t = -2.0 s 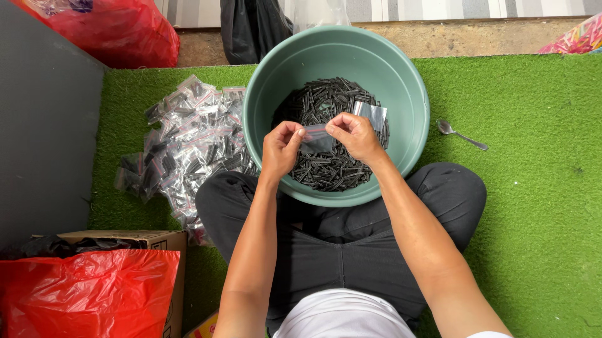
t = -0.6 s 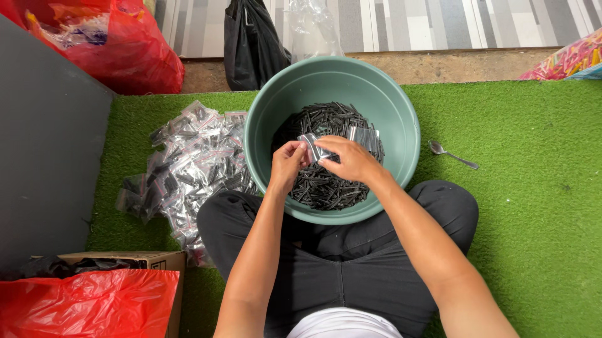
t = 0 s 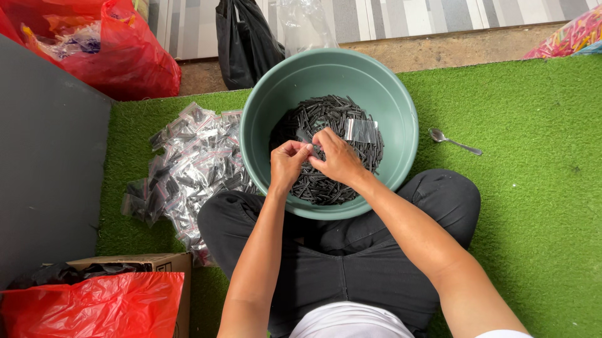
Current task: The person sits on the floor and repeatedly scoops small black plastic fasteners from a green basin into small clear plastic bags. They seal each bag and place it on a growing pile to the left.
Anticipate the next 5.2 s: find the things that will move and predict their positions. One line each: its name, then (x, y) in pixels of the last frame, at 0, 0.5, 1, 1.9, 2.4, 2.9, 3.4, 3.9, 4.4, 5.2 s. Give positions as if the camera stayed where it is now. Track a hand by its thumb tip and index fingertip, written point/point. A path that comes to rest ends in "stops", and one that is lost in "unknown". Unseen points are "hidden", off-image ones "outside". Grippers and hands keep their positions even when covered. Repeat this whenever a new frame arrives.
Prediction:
small clear zip bag: (311, 146) (311, 153) (308, 152) (300, 150) (256, 150) (266, 156) (256, 149) (265, 146) (273, 147) (277, 148)
handful of black plastic fasteners: hidden hidden hidden hidden hidden hidden (290, 157) (321, 173) (330, 155) (331, 156)
left hand: (310, 145)/(309, 147) (314, 147)/(313, 150) (313, 153)/(304, 141) (310, 150)/(294, 132) (270, 137)/(248, 130) (282, 144)/(261, 139) (271, 138)/(251, 132) (281, 139)/(267, 130) (288, 140)/(276, 132) (293, 142)/(283, 135)
right hand: (310, 157)/(317, 144) (317, 151)/(318, 149) (321, 150)/(324, 149) (311, 153)/(307, 145) (320, 132)/(331, 107) (291, 154)/(305, 118) (283, 163)/(280, 160) (314, 170)/(311, 167) (324, 145)/(315, 143) (320, 147)/(318, 150)

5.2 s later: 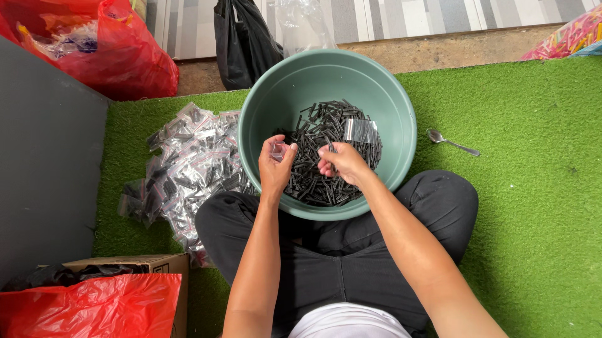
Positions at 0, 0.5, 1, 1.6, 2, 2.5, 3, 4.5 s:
small clear zip bag: (277, 151) (278, 152) (280, 152) (282, 152) (314, 167) (316, 169) (314, 166) (312, 155)
handful of black plastic fasteners: (332, 158) (328, 146) (330, 153) (334, 150) (331, 149) (322, 157) (315, 167) (315, 163)
left hand: (293, 145)/(284, 137) (294, 146)/(284, 138) (296, 146)/(285, 138) (298, 147)/(287, 139) (329, 177)/(314, 162) (331, 177)/(319, 161) (329, 173)/(315, 157) (299, 146)/(300, 149)
right hand: (321, 149)/(319, 152) (340, 123)/(316, 130) (332, 135)/(317, 135) (330, 136)/(321, 134) (341, 124)/(328, 130) (329, 132)/(323, 140) (316, 143)/(304, 146) (317, 144)/(316, 145)

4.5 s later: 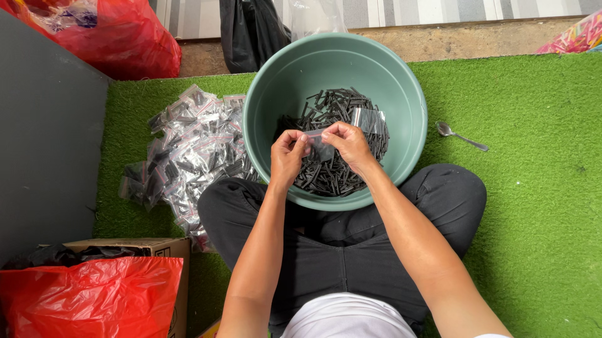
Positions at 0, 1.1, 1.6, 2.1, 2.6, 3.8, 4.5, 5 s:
small clear zip bag: (318, 146) (206, 137) hidden hidden hidden hidden hidden hidden
small clear zip bag: (369, 120) (369, 120) (369, 119) (307, 138) (313, 143) (307, 145) (283, 139) (281, 140)
left hand: (305, 136)/(305, 138) (188, 138)/(186, 136) (300, 124)/(292, 109) (303, 132)/(304, 133) (314, 139)/(311, 144) (306, 139)/(307, 136) (303, 134)/(281, 121) (304, 135)/(282, 120)
right hand: (323, 134)/(322, 135) (358, 105)/(357, 107) (357, 150)/(365, 121) (323, 138)/(314, 134) (314, 153)/(319, 142) (317, 151)/(313, 142) (335, 145)/(347, 130) (327, 200)/(328, 164)

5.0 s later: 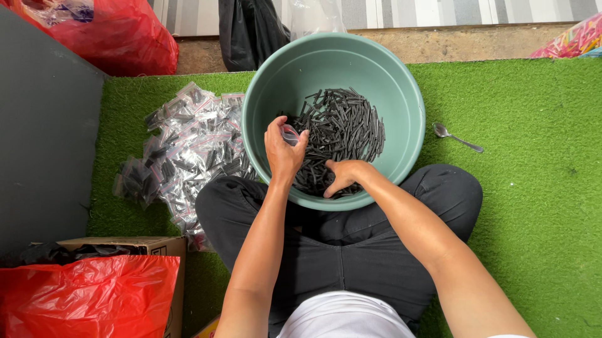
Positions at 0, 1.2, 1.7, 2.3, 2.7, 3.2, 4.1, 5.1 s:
small clear zip bag: (290, 134) (283, 133) (283, 135) (315, 146) (316, 146) (325, 155) (316, 147) (323, 151)
handful of black plastic fasteners: hidden (339, 128) (345, 126) (341, 138) (341, 139) (339, 138) (341, 121) (324, 153)
left hand: (306, 132)/(285, 117) (298, 127)/(277, 114) (298, 128)/(277, 116) (327, 154)/(317, 132) (332, 155)/(319, 131) (340, 167)/(326, 151) (340, 164)/(314, 128) (333, 164)/(325, 139)
right hand: (328, 198)/(328, 162) (335, 127)/(333, 123) (358, 101)/(330, 109) (336, 123)/(323, 117) (333, 124)/(325, 119) (339, 117)/(335, 108) (349, 113)/(338, 98) (331, 155)/(322, 139)

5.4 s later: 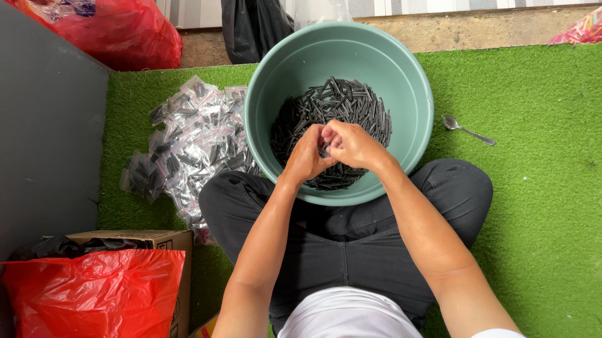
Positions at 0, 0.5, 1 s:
small clear zip bag: (324, 148) (329, 137) (326, 136)
left hand: (335, 160)/(327, 135) (322, 130)/(322, 127) (314, 126)/(316, 128)
right hand: (327, 148)/(325, 135) (336, 127)/(336, 128) (332, 129)/(332, 127)

